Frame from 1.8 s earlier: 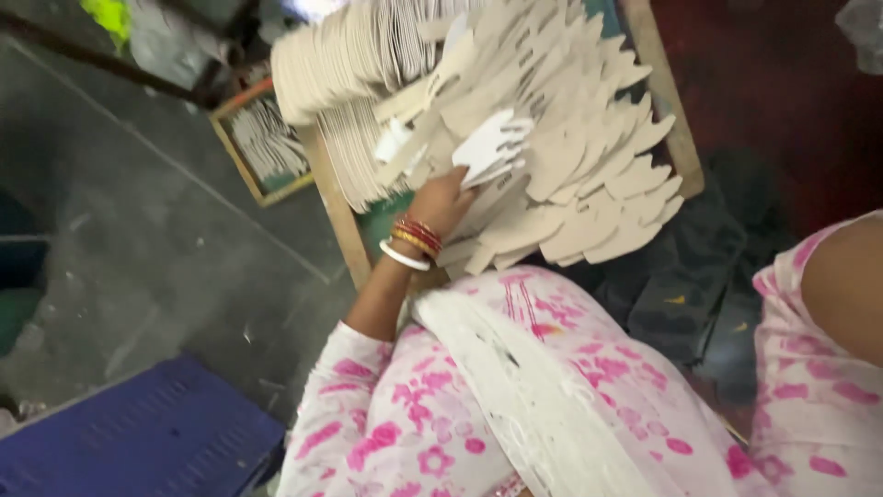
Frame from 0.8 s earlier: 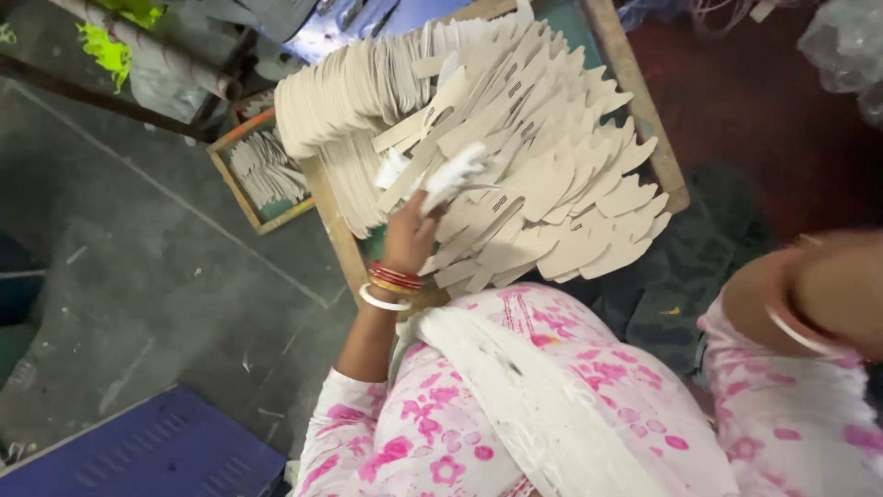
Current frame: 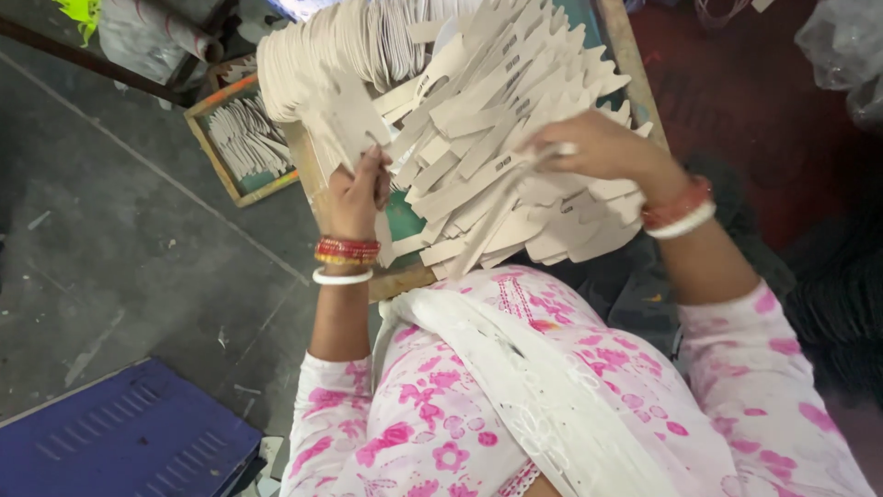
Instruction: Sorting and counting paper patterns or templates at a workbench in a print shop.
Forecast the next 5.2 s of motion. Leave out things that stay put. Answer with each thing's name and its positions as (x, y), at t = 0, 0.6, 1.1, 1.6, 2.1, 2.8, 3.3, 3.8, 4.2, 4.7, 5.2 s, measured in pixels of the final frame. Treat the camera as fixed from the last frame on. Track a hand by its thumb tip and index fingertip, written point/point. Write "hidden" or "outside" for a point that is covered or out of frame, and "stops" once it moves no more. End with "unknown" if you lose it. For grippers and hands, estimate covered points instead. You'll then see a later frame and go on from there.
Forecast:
bundle of beige cut-out patterns: (350, 131) (414, 124) (355, 126) (356, 121) (390, 117) (373, 133) (359, 123) (363, 130) (423, 107) (354, 124) (362, 130)
left hand: (372, 150)/(389, 168) (448, 162)/(446, 157) (376, 140)/(384, 154) (374, 130)/(380, 153) (426, 141)/(427, 160) (377, 147)/(394, 155) (387, 146)/(394, 146) (391, 151)/(395, 151) (459, 148)/(463, 145) (382, 139)/(383, 141) (389, 149)/(389, 151)
right hand: (544, 171)/(531, 154) (525, 173)/(526, 167) (550, 105)/(552, 89) (538, 173)/(512, 149) (563, 170)/(556, 165) (565, 160)/(565, 146) (576, 120)/(572, 109) (552, 107)/(549, 99) (532, 141)/(530, 131) (541, 192)/(540, 167) (573, 151)/(559, 131)

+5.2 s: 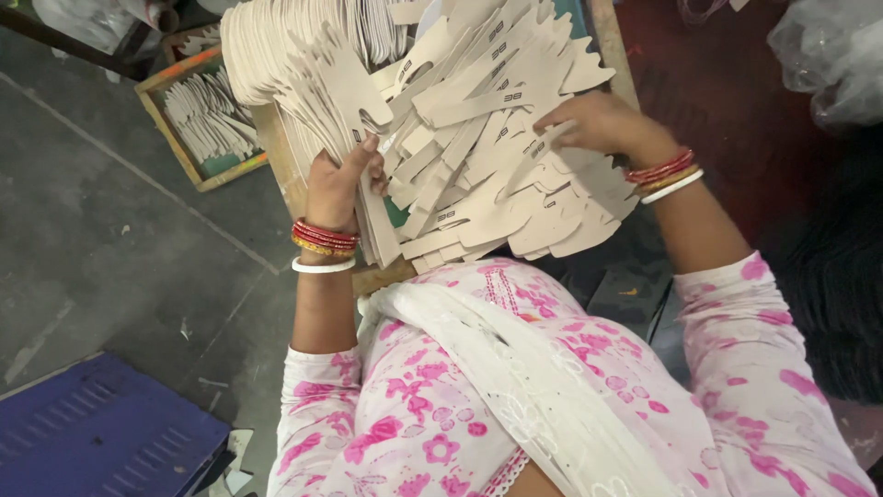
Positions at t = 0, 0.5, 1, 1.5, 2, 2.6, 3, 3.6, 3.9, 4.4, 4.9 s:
bundle of beige cut-out patterns: (345, 121) (444, 103) (336, 125) (450, 107) (351, 116) (425, 113) (347, 121) (343, 123) (342, 121) (425, 107) (334, 122)
left hand: (373, 140)/(373, 143) (470, 152)/(469, 138) (365, 141)/(365, 138) (474, 147)/(474, 133) (375, 134)/(379, 124) (449, 138)/(449, 132) (369, 138)/(368, 126) (372, 143)/(371, 129) (369, 142)/(366, 129) (447, 127)/(457, 100) (357, 129)/(349, 117)
right hand: (555, 146)/(541, 127) (527, 146)/(528, 136) (541, 112)/(541, 98) (487, 138)/(483, 126) (566, 117)/(566, 105) (530, 94)/(528, 65) (567, 147)/(563, 134) (573, 136)/(566, 117) (573, 141)/(573, 119) (530, 124)/(524, 116) (475, 215)/(484, 195)

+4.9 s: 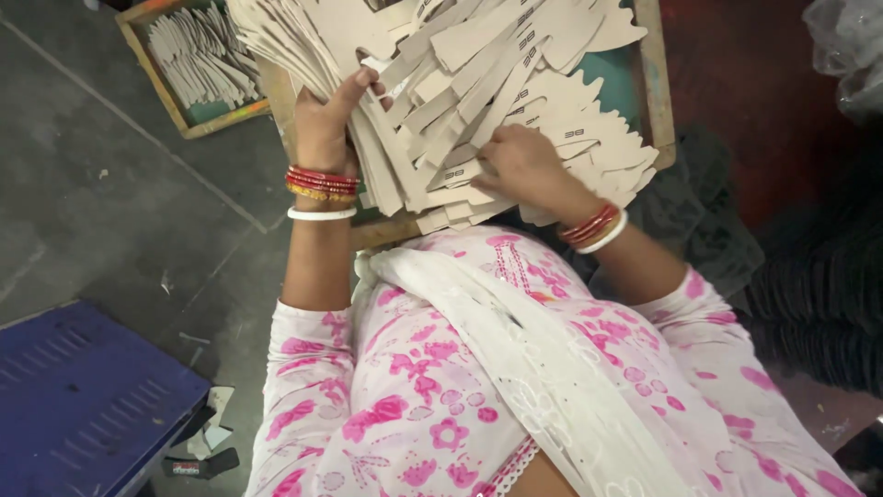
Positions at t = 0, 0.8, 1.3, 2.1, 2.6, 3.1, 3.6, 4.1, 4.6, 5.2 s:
bundle of beige cut-out patterns: (338, 66) (348, 73) (500, 95) (338, 72) (348, 79) (459, 73) (431, 59) (482, 80) (571, 91) (545, 105)
left hand: (364, 77)/(354, 62) (376, 91)/(371, 82) (514, 132)/(518, 127) (343, 87)/(356, 76) (373, 88)/(369, 73) (490, 99)/(479, 70) (460, 69)/(455, 52) (505, 132)/(509, 108) (491, 162)/(404, 31) (504, 153)/(495, 66)
right hand: (478, 186)/(490, 166) (595, 151)/(590, 130) (539, 125)/(537, 110) (542, 144)/(542, 137) (547, 137)/(546, 127) (487, 77)/(500, 73) (481, 138)/(475, 131) (544, 105)/(505, 100) (537, 133)/(549, 84) (520, 168)/(533, 90)

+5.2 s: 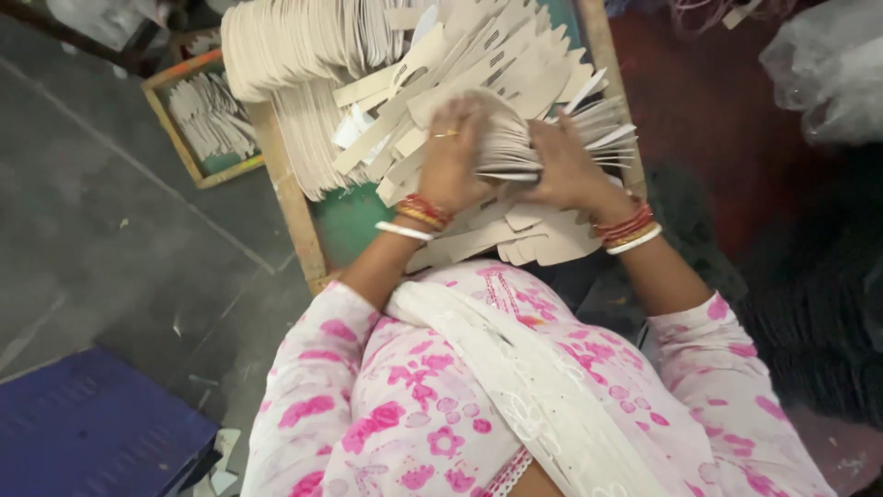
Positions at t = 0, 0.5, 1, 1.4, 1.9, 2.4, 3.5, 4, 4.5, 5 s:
bundle of beige cut-out patterns: (531, 141) (539, 146) (545, 144) (540, 140) (563, 149) (747, 79) (750, 97) (706, 98) stops
left hand: (496, 186)/(482, 108) (490, 172)/(504, 118) (498, 169)/(498, 97) (494, 164)/(492, 124) (499, 151)/(523, 114) (712, 50)/(751, 6) (426, 131)/(415, 101) (409, 157)/(403, 134) (356, 169)/(350, 146) (336, 180)/(331, 158)
right hand: (512, 199)/(520, 127) (530, 174)/(516, 123) (513, 169)/(510, 111) (567, 153)/(569, 116) (589, 184)/(591, 142) (738, 152)/(767, 131) (707, 142)/(751, 109) (549, 60)/(534, 35) (525, 76)/(524, 62) (531, 70)/(530, 59)

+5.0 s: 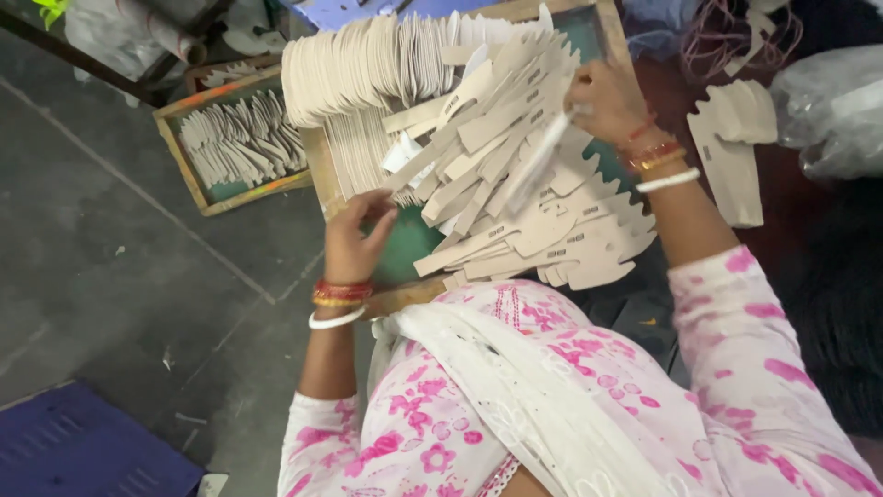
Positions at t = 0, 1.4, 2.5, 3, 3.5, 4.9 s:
bundle of beige cut-out patterns: (541, 155) (405, 156) (484, 127) (338, 158) (329, 165) (373, 143)
left hand: (396, 215)/(392, 195) (430, 145)/(442, 148) (502, 158)/(492, 169) (352, 161)/(362, 191) (354, 168)/(363, 180) (396, 153)/(407, 156)
right hand: (572, 113)/(572, 103) (554, 142)/(536, 116) (512, 117)/(511, 96) (570, 138)/(571, 128) (561, 135)/(557, 125) (535, 108)/(533, 84)

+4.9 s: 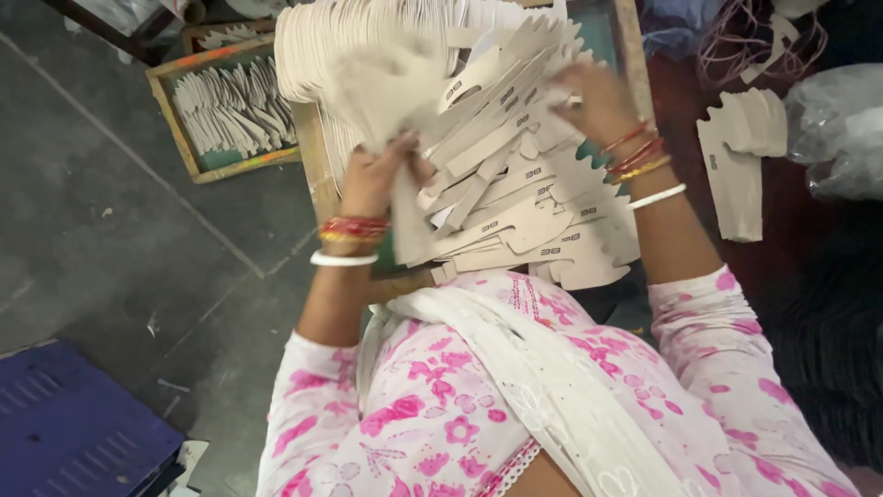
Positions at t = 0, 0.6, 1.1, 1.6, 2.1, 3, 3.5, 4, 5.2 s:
bundle of beige cut-out patterns: (386, 127) (361, 138) (353, 143) (355, 133) (472, 122) (374, 123) (338, 139) (363, 141) (454, 125)
left hand: (409, 139)/(418, 144) (398, 151)/(396, 150) (390, 159)/(388, 158) (392, 152)/(393, 158) (501, 167)/(482, 143) (402, 135)/(403, 152) (372, 143)/(377, 153) (399, 147)/(402, 159) (484, 174)/(475, 164)
right hand: (548, 110)/(550, 86) (563, 91)/(547, 71) (566, 88)/(568, 80) (544, 108)/(540, 91) (492, 137)/(494, 129) (531, 111)/(523, 90) (515, 121)/(508, 112) (529, 149)/(527, 142) (493, 150)/(486, 144)

